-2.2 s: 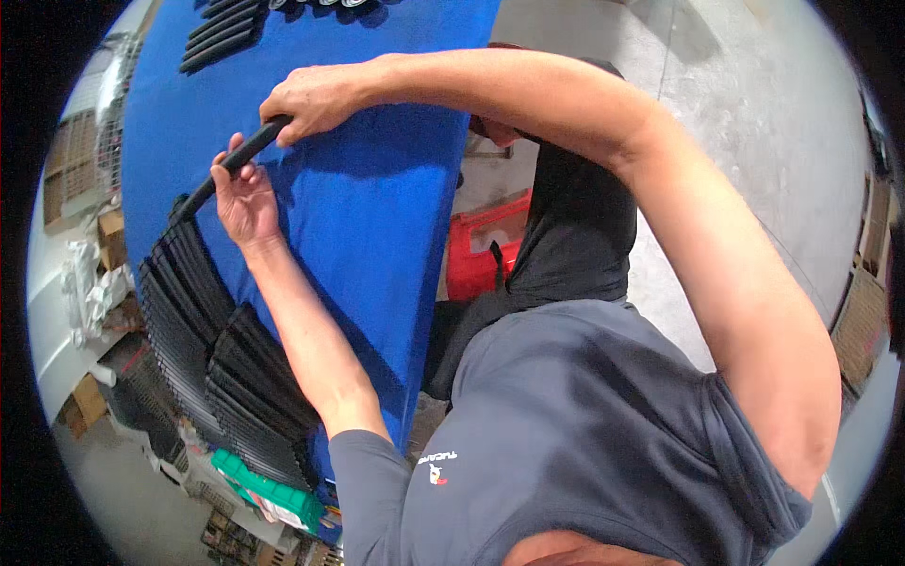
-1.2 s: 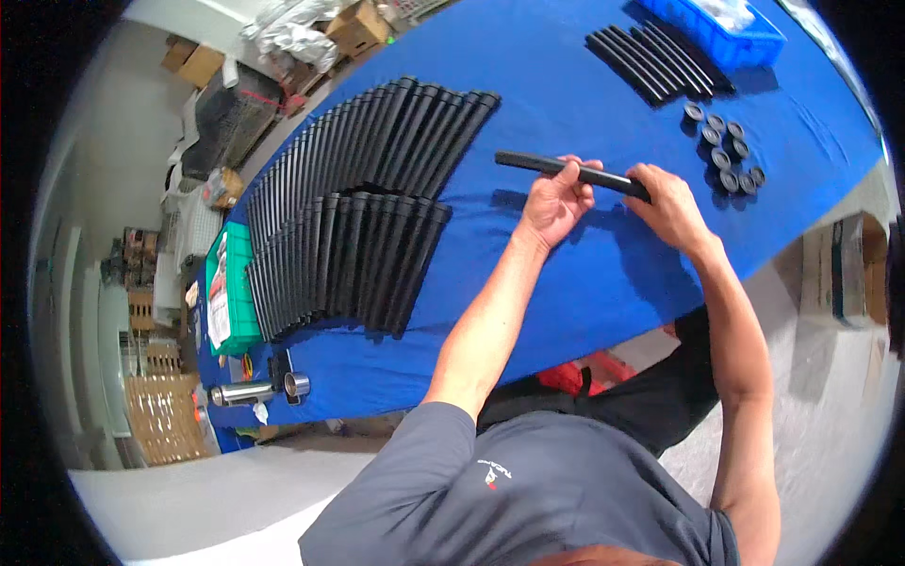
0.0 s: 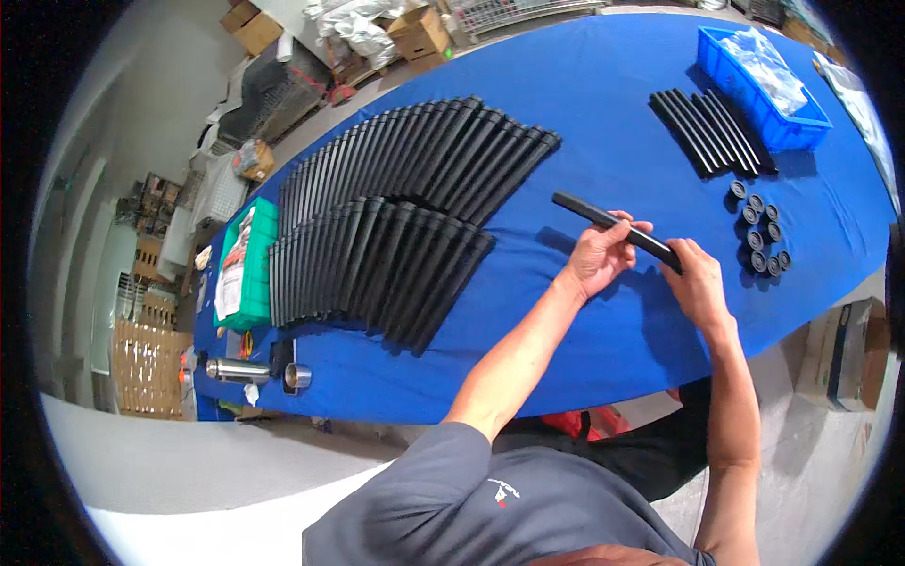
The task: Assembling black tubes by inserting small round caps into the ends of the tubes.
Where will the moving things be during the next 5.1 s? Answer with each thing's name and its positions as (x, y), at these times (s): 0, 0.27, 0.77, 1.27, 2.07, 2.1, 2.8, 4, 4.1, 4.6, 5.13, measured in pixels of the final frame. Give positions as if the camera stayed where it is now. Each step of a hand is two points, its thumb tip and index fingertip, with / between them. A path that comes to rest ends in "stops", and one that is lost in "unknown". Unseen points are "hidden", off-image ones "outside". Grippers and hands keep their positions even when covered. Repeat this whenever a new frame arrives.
black tube: (619, 229) (622, 226) (615, 229) (614, 225) (621, 230) (615, 230) (620, 224) (602, 251) (583, 278) (365, 253) (367, 258)
round black cap: (679, 262) (683, 264) (670, 268) (672, 269) (675, 270) (671, 270) (684, 263) (679, 268) (667, 281) (381, 199) (382, 206)
left hand: (623, 219)/(627, 218) (621, 216)/(628, 214) (612, 223)/(617, 219) (606, 220)/(615, 214) (614, 221)/(620, 215) (612, 222)/(618, 217) (625, 218)/(628, 217) (607, 268)/(602, 244) (590, 291)/(596, 262) (372, 256)/(359, 244) (371, 254)/(359, 243)
right hand: (664, 266)/(670, 248) (658, 270)/(666, 255) (653, 274)/(658, 255) (646, 275)/(655, 259) (654, 276)/(658, 264) (651, 283)/(652, 272) (660, 272)/(663, 259) (654, 276)/(651, 261) (641, 295)/(635, 279) (613, 294)/(615, 243) (610, 302)/(610, 254)

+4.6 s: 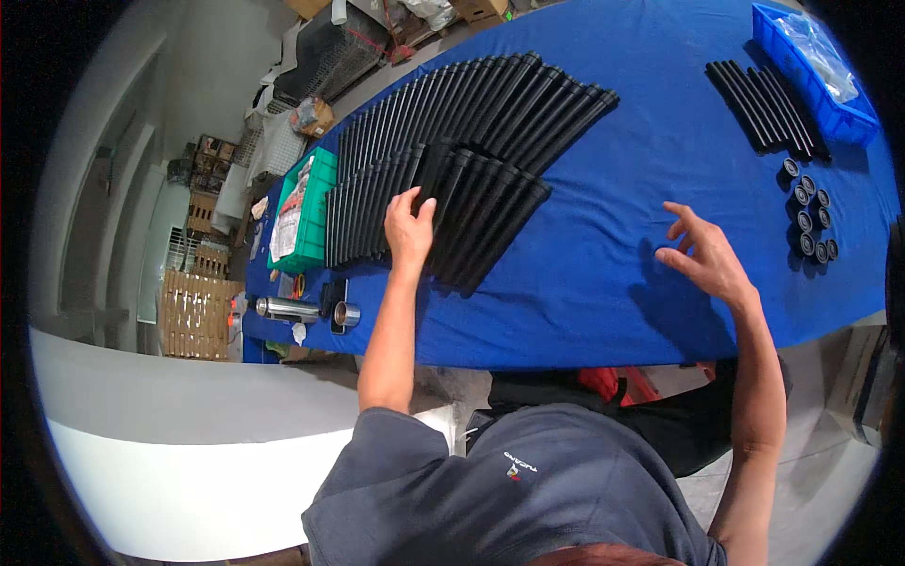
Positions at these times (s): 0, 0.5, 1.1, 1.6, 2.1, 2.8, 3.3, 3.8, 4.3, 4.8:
black tube: (735, 106) (735, 106) (735, 106) (735, 106) (735, 106) (735, 106) (738, 106) (718, 117) (657, 184) (656, 185)
left hand: (430, 200)/(418, 189) (429, 201)/(418, 191) (548, 189)/(546, 164) (701, 220)/(688, 214) (698, 224)/(685, 223) (715, 221)/(703, 222) (698, 198)/(698, 190) (687, 189)/(688, 176) (686, 192)/(688, 186) (686, 191)/(684, 187)
right hand: (662, 255)/(667, 205) (659, 263)/(662, 216) (631, 405)/(632, 400) (660, 370)/(663, 365) (646, 391)/(647, 385) (647, 432)/(646, 430) (755, 161)/(761, 133) (737, 152)/(738, 151) (727, 199)/(736, 192) (773, 168)/(779, 167)

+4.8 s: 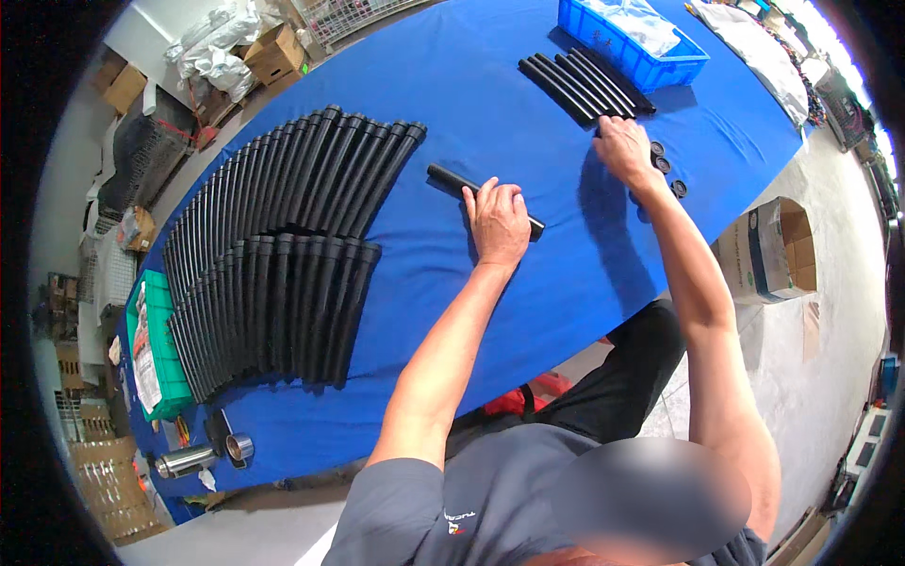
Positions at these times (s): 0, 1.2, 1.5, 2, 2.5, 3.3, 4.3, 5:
black tube: (486, 200) (492, 245) (489, 324) (482, 350) (464, 351) (456, 343) (470, 321) (458, 362)
round black cap: (602, 136) (578, 199) stops
left hand: (518, 194)/(514, 190) (499, 255)/(513, 244) (461, 338)/(479, 292) (464, 368)/(460, 333) (439, 373)/(436, 350) (430, 367)/(422, 345) (456, 337)/(447, 302) (442, 382)/(434, 358)
right hand: (600, 138)/(605, 135) (580, 198)/(574, 181) (522, 306)/(499, 260) (479, 376)/(445, 332) (477, 370)/(449, 347) (468, 362)/(444, 343) (493, 334)/(469, 307) (476, 374)/(445, 360)

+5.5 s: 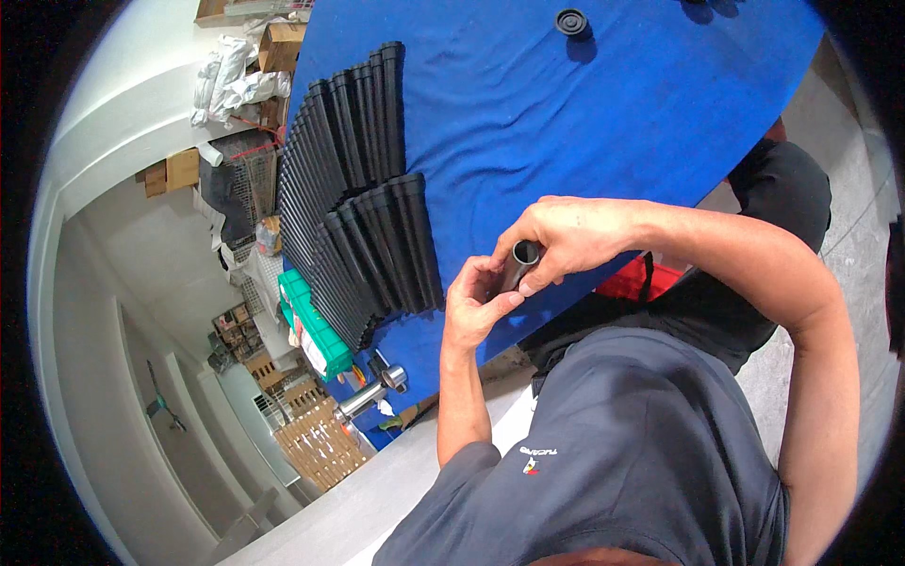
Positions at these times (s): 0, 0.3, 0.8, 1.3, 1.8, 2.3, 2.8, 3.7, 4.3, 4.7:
black tube: (513, 275) (510, 273) (507, 267) (504, 275) (482, 108) (460, 77) (458, 75) (464, 76) (471, 71) (490, 62)
round black cap: (571, 24) (571, 24) (571, 24) (571, 24) (571, 24) (569, 15) (579, 33) (548, 48) (553, 48) (575, 49)
left hand: (519, 293)/(505, 263) (506, 293)/(507, 269) (505, 291)/(505, 259) (501, 290)/(510, 265) (494, 160)/(505, 150) (496, 67)/(501, 54) (510, 58)/(494, 46) (518, 54)/(503, 52) (519, 50)/(514, 51) (465, 58)/(463, 53)
right hand: (535, 289)/(506, 273) (528, 289)/(500, 273) (521, 281)/(505, 271) (520, 282)/(505, 270) (517, 103)/(533, 119) (555, 24)/outside (600, 47)/(584, 18) (560, 66)/(545, 36) (565, 65)/(548, 34) (565, 71)/(566, 43)

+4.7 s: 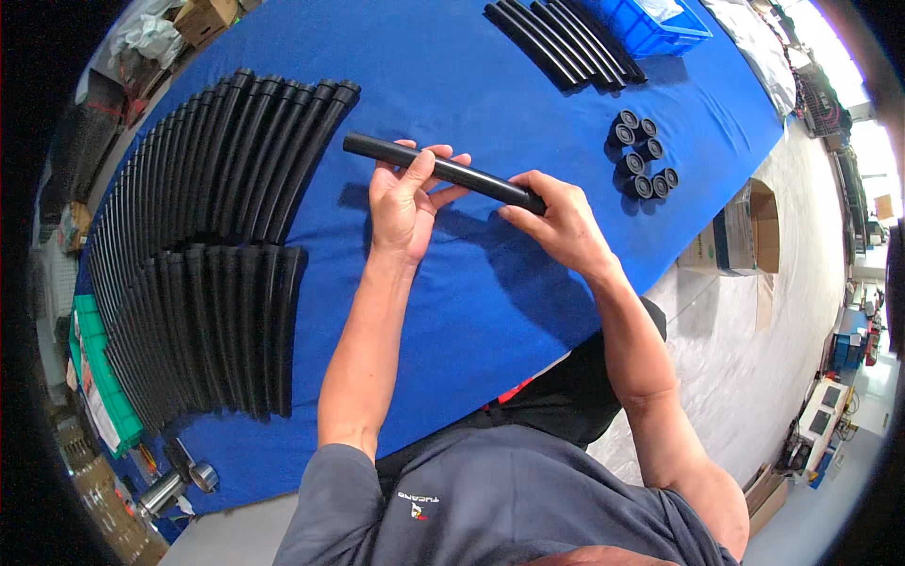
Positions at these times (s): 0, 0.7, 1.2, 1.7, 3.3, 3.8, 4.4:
black tube: (441, 168) (426, 162) (429, 168) (429, 167) (446, 143) stops
left hand: (423, 152)/(418, 143) (434, 155)/(428, 146) (440, 164)/(435, 159) (440, 163)/(435, 157) (466, 142)/(457, 139) (470, 147)/(458, 142) (465, 146)/(451, 137)
right hand: (506, 211)/(515, 186) (489, 226)/(493, 185) (493, 210)/(494, 198) (496, 209)/(497, 191) (510, 192)/(514, 177) (512, 199)/(513, 194) (505, 195)/(505, 187)

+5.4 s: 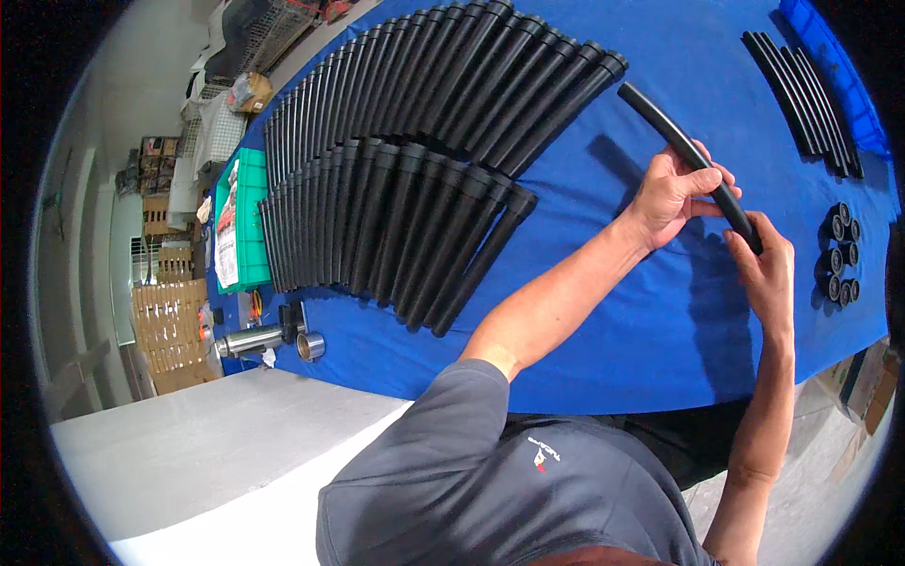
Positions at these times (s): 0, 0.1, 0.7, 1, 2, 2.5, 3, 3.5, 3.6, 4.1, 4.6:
right hand: (730, 235)/(736, 225) (730, 233)/(736, 223) (733, 231)/(746, 215) (724, 243)/(732, 228) (730, 234)/(738, 221) (737, 228)/(747, 210) (727, 240)/(734, 225) (724, 256)/(726, 245) (728, 239)/(739, 224) (730, 245)/(739, 235) (731, 241)/(740, 236)

